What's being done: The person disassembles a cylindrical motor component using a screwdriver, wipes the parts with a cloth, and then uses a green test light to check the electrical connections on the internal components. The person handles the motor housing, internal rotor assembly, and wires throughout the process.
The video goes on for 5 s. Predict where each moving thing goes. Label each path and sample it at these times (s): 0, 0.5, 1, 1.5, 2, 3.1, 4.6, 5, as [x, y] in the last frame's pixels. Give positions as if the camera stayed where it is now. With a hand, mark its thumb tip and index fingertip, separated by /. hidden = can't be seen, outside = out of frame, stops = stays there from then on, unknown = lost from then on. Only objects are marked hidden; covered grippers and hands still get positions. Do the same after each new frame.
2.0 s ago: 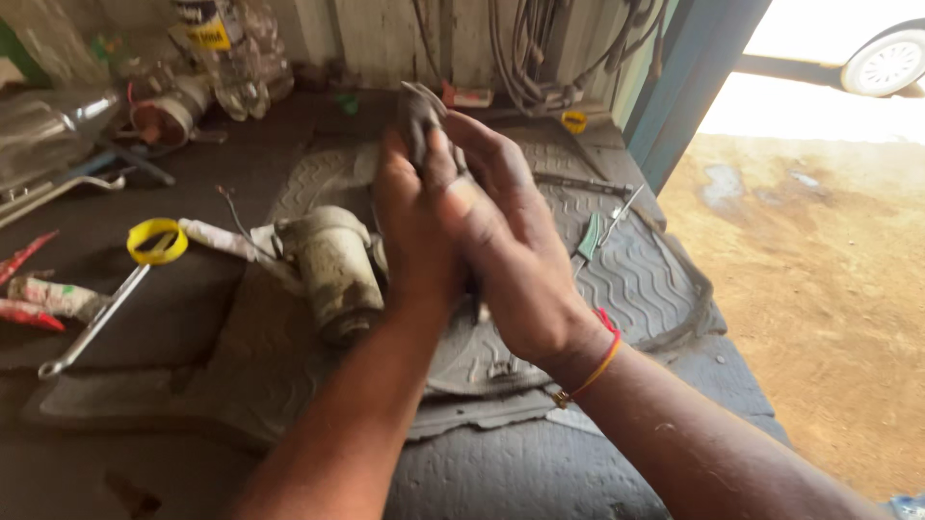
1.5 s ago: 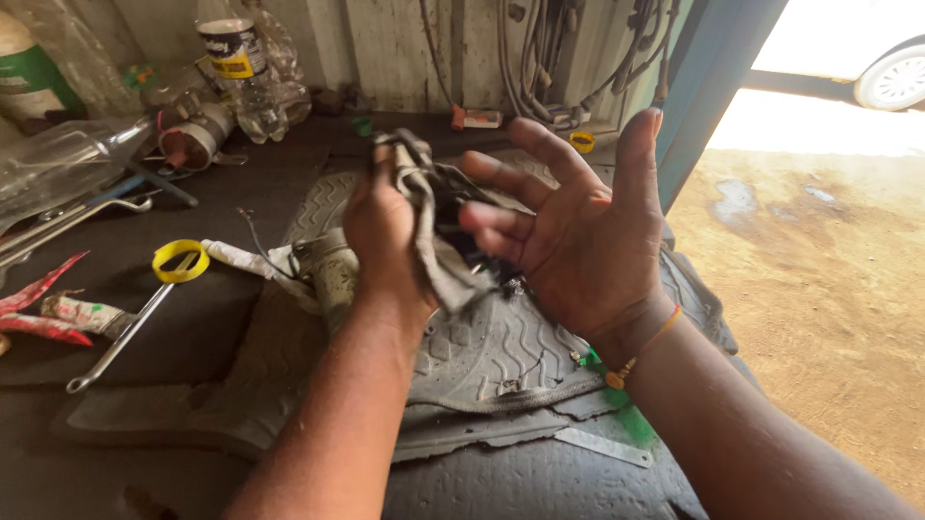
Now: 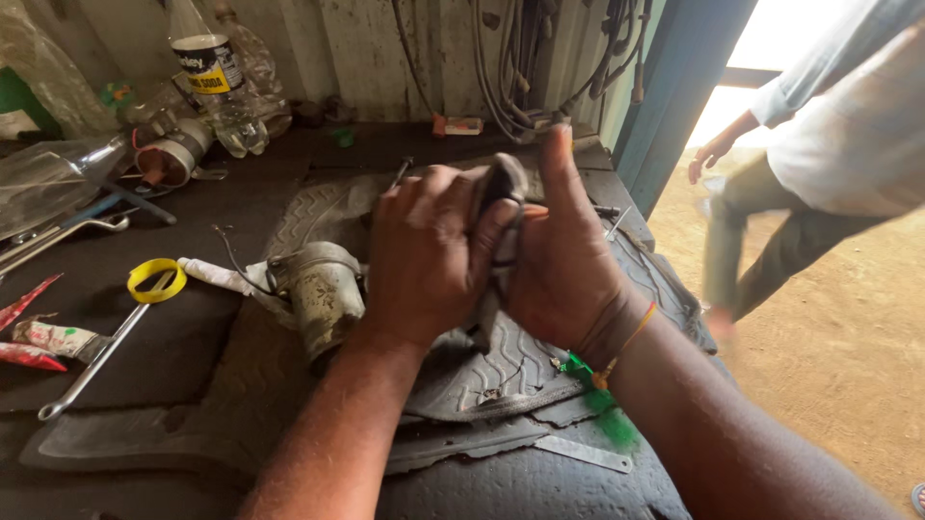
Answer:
grey striped cloth rag: [497, 231] [406, 191] [459, 180] [569, 165] [509, 288] stops
cylindrical metal motor housing with wires: [324, 299] [324, 299] [324, 299] [324, 299] [327, 311] [322, 313] [338, 342] [341, 349]
left hand: [502, 197]/[486, 170] [339, 135]/[388, 136] [427, 160]/[439, 123] [361, 160]/[309, 129] [357, 253]/[285, 253] [238, 199]/[278, 245] [240, 210]/[365, 194] [286, 243]/[376, 223]
right hand: [569, 135]/[439, 195] [506, 176]/[477, 207] [498, 175]/[463, 192] [547, 188]/[546, 169] [405, 308]/[424, 278] [310, 406]/[325, 340] [347, 415]/[353, 280] [352, 419]/[351, 278]

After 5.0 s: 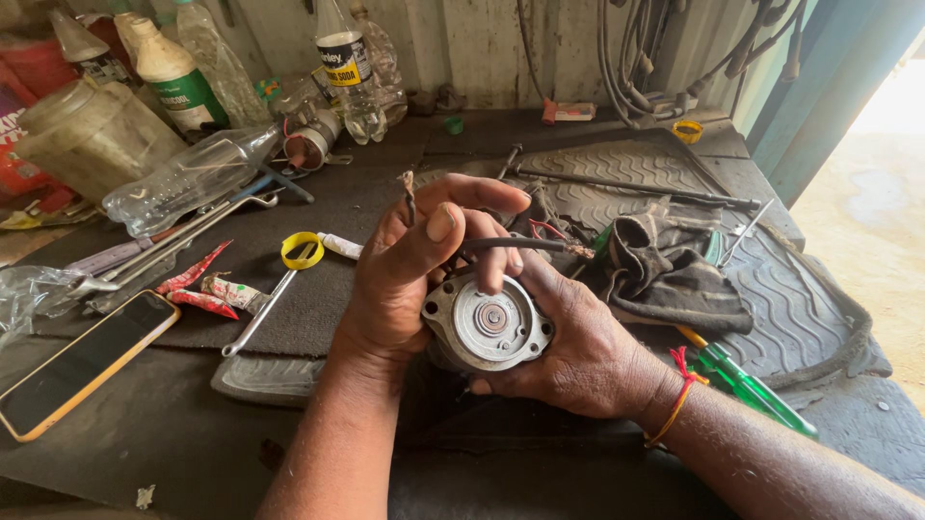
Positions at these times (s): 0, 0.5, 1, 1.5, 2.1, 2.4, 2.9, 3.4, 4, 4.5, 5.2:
cylindrical metal motor housing with wires: [487, 321] [488, 318] [490, 323] [501, 316] [499, 314] [498, 314] [476, 308] [483, 293] [477, 305] [494, 321] [491, 312]
left hand: [451, 216]/[516, 203] [438, 200]/[466, 172] [411, 188]/[478, 178] [417, 202]/[484, 195] [414, 199]/[481, 181] [408, 198]/[478, 179] [413, 176]/[460, 159] [436, 166]/[476, 172] [435, 172]/[483, 173] [479, 195]/[518, 184] [460, 181]/[501, 183]
right hand: [479, 390]/[480, 257] [478, 390]/[481, 270] [484, 392]/[477, 279] [501, 383]/[475, 288] [500, 383]/[472, 281] [501, 383]/[473, 281] [464, 381]/[473, 279] [464, 364]/[483, 267] [478, 372]/[478, 270] [475, 392]/[462, 295] [488, 374]/[471, 294]

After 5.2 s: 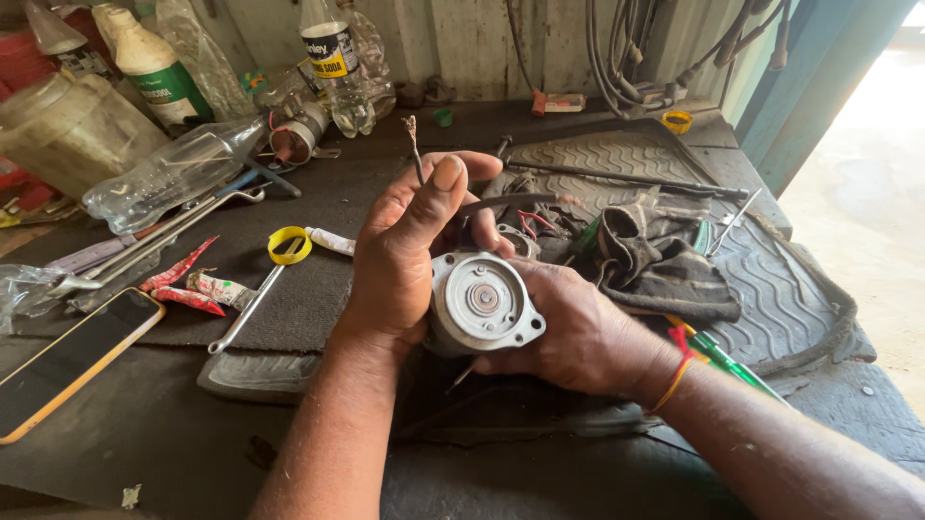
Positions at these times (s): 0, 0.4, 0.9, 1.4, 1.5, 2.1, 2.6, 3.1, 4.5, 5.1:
cylindrical metal motor housing with wires: [480, 303] [473, 298] [462, 300] [467, 288] [465, 287] [463, 290] [467, 291] stops
left hand: [446, 169]/[489, 172] [432, 155]/[479, 164] [423, 151]/[472, 165] [401, 142]/[448, 163] [399, 142]/[448, 162] [443, 173]/[462, 167] [463, 193]/[475, 190] [469, 195]/[478, 193] stops
right hand: [478, 366]/[461, 285] [530, 261]/[519, 242] [533, 297]/[476, 284] [530, 266]/[499, 241] [526, 265]/[493, 244] [497, 302]/[481, 248] [550, 228]/[559, 172] [552, 215]/[560, 228] [545, 235]/[557, 234] [546, 232]/[554, 225]

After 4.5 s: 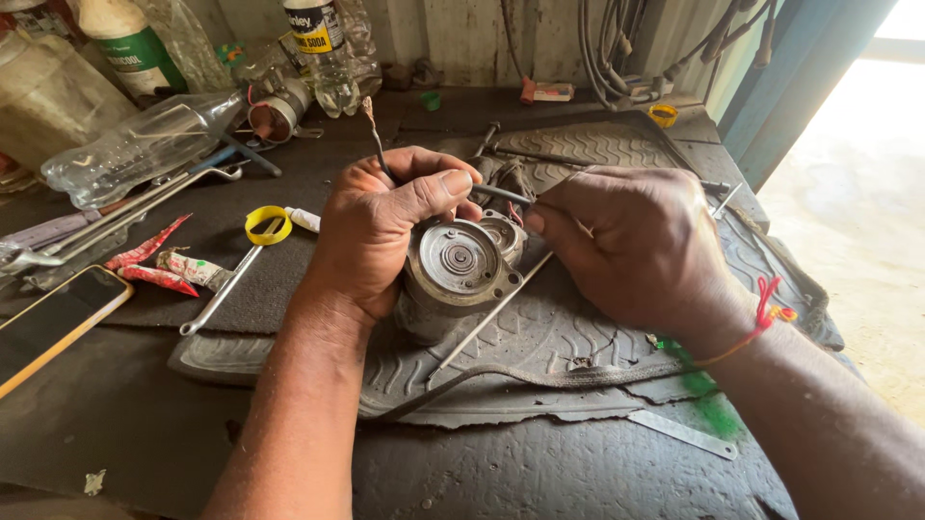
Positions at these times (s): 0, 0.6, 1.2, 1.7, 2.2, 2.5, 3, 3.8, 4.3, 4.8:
cylindrical metal motor housing with wires: [452, 274] [455, 274] [458, 274] [459, 262] [463, 271] [457, 278] [458, 277] [461, 278] [468, 269] [530, 246]
left hand: [456, 177]/[463, 173] [458, 175]/[465, 173] [460, 175]/[469, 172] [398, 122]/[433, 104] [360, 118]/[379, 99] [339, 105]/[341, 87] [316, 112]/[320, 101] [327, 111]/[344, 120] [405, 119]/[426, 173] [466, 155]/[497, 201]
right hand: [533, 215]/[544, 215] [534, 211]/[543, 205] [534, 210]/[544, 197] [444, 319]/[468, 215] [459, 334]/[468, 216] [451, 348]/[454, 219] [450, 350]/[454, 220] [451, 351]/[454, 218] [457, 326]/[478, 223] [600, 167]/[539, 186]

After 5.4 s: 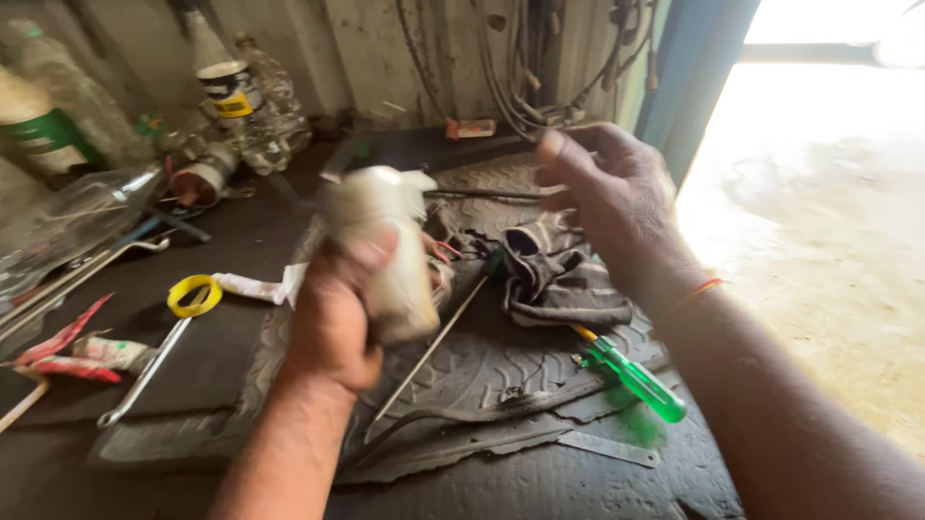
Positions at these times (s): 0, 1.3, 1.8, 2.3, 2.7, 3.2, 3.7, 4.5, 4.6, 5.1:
cylindrical metal motor housing with wires: [384, 253] [335, 254] stops
round metal motor end cap with brushes: hidden [497, 211] [480, 229] [490, 241] [476, 266] [463, 266] [461, 276] [478, 272] stops
left hand: [385, 247]/[397, 212] [366, 245]/[327, 209] stops
right hand: [542, 153]/[538, 154] [543, 158]/[471, 189] [526, 172]/[444, 208] [525, 171]/[447, 215] [500, 191]/[436, 247] [495, 198]/[427, 245] [494, 208]/[433, 249] [499, 197]/[447, 254] [500, 198]/[446, 256] [497, 197]/[431, 258]

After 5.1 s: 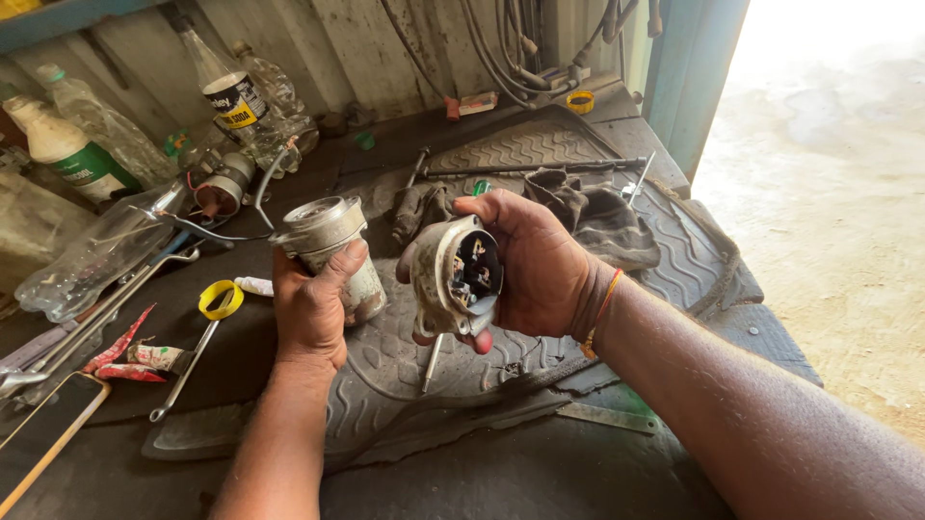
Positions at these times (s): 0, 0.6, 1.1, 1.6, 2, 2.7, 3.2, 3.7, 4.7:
round metal motor end cap with brushes: [460, 274] [440, 276] [437, 281] [433, 224] [435, 255] [442, 264] [449, 257] [415, 275] [412, 284]
left hand: [357, 249]/[324, 217] [357, 247]/[327, 217] [356, 246]/[326, 215] [375, 263]/[342, 217] [377, 268]/[338, 218] [380, 268]/[340, 218] [380, 268]/[343, 219] [380, 269]/[342, 220] [386, 285]/[358, 220]
right hand: [468, 194]/[409, 261] [462, 205]/[413, 255] [454, 211]/[408, 262] [453, 212]/[446, 189] [427, 289]/[435, 186] [433, 314]/[443, 196] [444, 298]/[451, 196] [416, 323]/[419, 211] [422, 315]/[422, 195]

